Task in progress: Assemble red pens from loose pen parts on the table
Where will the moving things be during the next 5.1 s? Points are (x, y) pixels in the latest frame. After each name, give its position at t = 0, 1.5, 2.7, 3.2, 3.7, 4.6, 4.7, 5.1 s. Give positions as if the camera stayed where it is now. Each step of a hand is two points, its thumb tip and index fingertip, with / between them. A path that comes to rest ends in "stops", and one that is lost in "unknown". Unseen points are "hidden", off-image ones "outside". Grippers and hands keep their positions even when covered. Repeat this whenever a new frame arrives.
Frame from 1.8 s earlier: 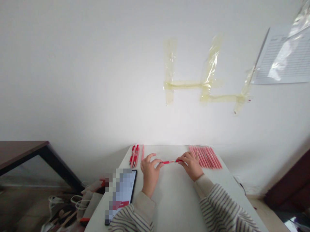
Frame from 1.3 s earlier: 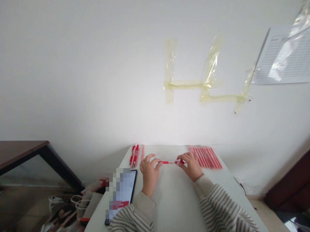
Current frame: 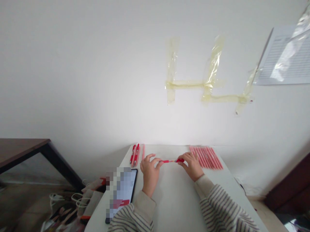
left hand: (161, 162)/(161, 161) (161, 164)/(161, 163) (162, 165)/(162, 165) (162, 165)/(162, 164) (160, 164)/(162, 163) (159, 162)/(160, 161) (159, 162)/(160, 161) (166, 167)/(167, 166)
right hand: (178, 162)/(178, 160) (179, 161)/(178, 159) (180, 161)/(177, 160) (179, 161)/(177, 159) (180, 159)/(178, 158) (178, 161)/(177, 158) (178, 160)/(178, 159) (184, 155)/(183, 155)

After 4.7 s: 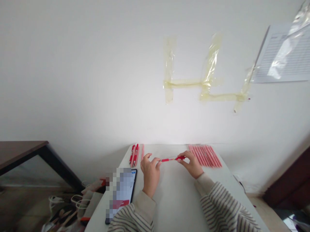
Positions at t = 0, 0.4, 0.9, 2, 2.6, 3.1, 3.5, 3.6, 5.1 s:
red retractable pen: (172, 159) (177, 158) (187, 159) (189, 159) (189, 159) (188, 160) (188, 160) (187, 161) (203, 151)
left hand: (158, 162)/(160, 160) (166, 166)/(167, 165) (169, 172)/(168, 163) unknown
right hand: (178, 159)/(178, 158) (184, 153)/(183, 154) (195, 148)/(192, 148) (197, 148)/(196, 154) (196, 148)/(196, 154) (195, 149)/(196, 154) (196, 148)/(195, 154) (194, 148)/(195, 154) (201, 149)/(200, 148)

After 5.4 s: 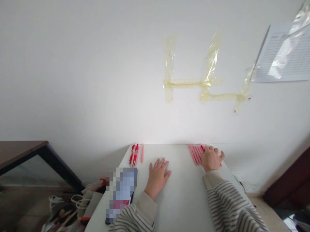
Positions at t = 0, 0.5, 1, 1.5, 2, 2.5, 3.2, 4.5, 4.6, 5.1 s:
slim pink pen: (142, 153) (142, 153) (142, 153) (146, 152) (147, 153) (146, 154) (167, 157) (172, 161) stops
right hand: (206, 151)/(205, 151) (204, 151)/(203, 149) (179, 163)/(171, 157) (178, 164)/(171, 161) (178, 164)/(171, 161) (178, 165)/(171, 161) (180, 162)/(174, 154) (179, 160)/(176, 159) (179, 160)/(176, 159) (180, 159)/(179, 158)

